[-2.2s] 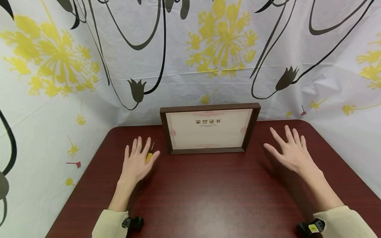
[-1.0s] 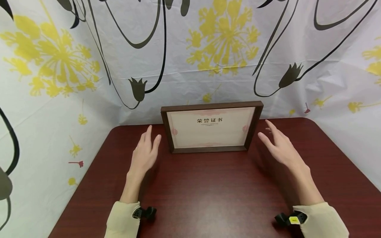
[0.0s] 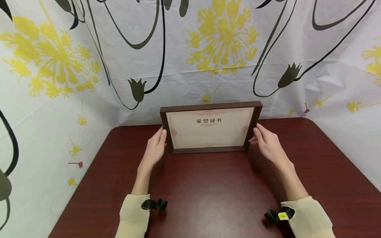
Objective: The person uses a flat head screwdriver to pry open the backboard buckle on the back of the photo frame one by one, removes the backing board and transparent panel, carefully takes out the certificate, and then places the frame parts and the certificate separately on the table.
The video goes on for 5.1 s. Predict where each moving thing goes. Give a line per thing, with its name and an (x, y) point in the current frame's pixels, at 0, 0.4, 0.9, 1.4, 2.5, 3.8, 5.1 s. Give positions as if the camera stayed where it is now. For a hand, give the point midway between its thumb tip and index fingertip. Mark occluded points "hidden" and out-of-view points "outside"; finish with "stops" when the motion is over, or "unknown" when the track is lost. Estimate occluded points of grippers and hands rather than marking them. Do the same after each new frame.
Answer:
brown wooden photo frame: (211, 128) (211, 129) (212, 129) (214, 129) (216, 138) (216, 155) (215, 157)
left hand: (168, 127) (167, 128) (166, 128) (168, 129) (171, 142) (177, 155) (178, 159)
right hand: (256, 126) (258, 127) (261, 129) (263, 130) (262, 137) (255, 151) (255, 156)

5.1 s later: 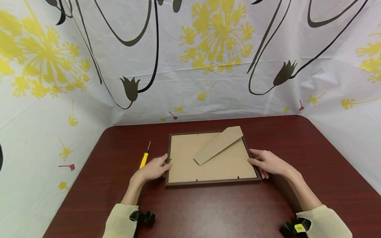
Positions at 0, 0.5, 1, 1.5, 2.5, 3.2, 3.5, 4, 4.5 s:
left hand: (173, 159) (172, 152) (174, 152) (174, 167) (173, 151) (170, 155) (169, 159) (171, 158) (173, 159)
right hand: (252, 155) (254, 161) (254, 161) (258, 152) (262, 161) (260, 155) (261, 151) (255, 155) (248, 164)

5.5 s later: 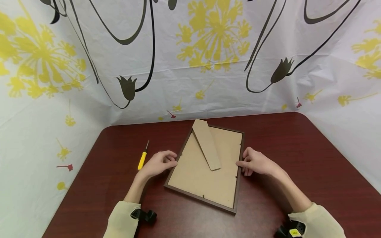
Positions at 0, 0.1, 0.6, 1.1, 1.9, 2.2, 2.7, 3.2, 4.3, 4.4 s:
yellow-handled screwdriver: (144, 155) (144, 155) (144, 155) (144, 155) (144, 155) (144, 155) (144, 155) (145, 156) (151, 147) (152, 146)
left hand: (180, 161) (181, 160) (181, 164) (185, 167) (177, 158) (162, 150) (145, 149) (147, 156) (154, 148) (156, 147)
right hand: (243, 162) (243, 163) (241, 159) (241, 152) stops

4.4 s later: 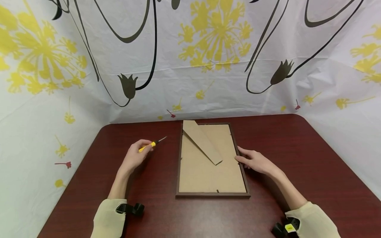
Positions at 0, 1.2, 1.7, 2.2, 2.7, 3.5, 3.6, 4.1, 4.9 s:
yellow-handled screwdriver: (152, 145) (179, 140) (192, 139) (201, 136) (206, 131) (215, 132) (216, 132) (216, 131) (221, 126)
left hand: (155, 145) (182, 141) (195, 139) (204, 136) (210, 131) (218, 132) (219, 132) (219, 131) (225, 125)

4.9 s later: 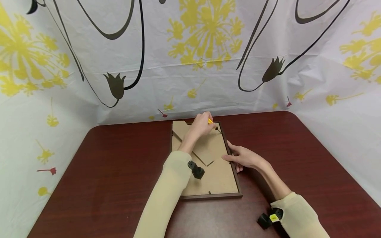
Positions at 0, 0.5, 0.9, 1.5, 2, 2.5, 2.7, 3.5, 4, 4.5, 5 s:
yellow-handled screwdriver: (214, 126) (217, 125) (219, 124) (221, 120) (224, 118) (219, 118) (216, 121) (207, 131) (203, 135) (200, 139) (201, 145)
left hand: (218, 124) (221, 123) (224, 120) (226, 117) (229, 117) (225, 117) (222, 119) (208, 129) (202, 133) (201, 138) (201, 144)

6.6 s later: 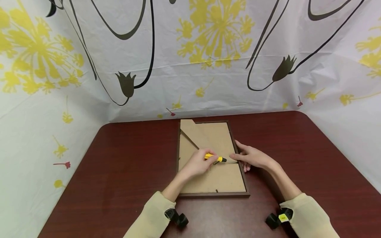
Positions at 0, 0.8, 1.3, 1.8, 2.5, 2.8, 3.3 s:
yellow-handled screwdriver: (220, 159) (225, 156) (230, 151) (236, 146) (245, 144) (241, 145) (223, 150)
left hand: (221, 157) (226, 154) (234, 148) (242, 146) (250, 146) (247, 148) (227, 146)
right hand: (236, 148) (237, 148) (237, 148) (237, 150) (241, 160) (239, 159) (236, 148)

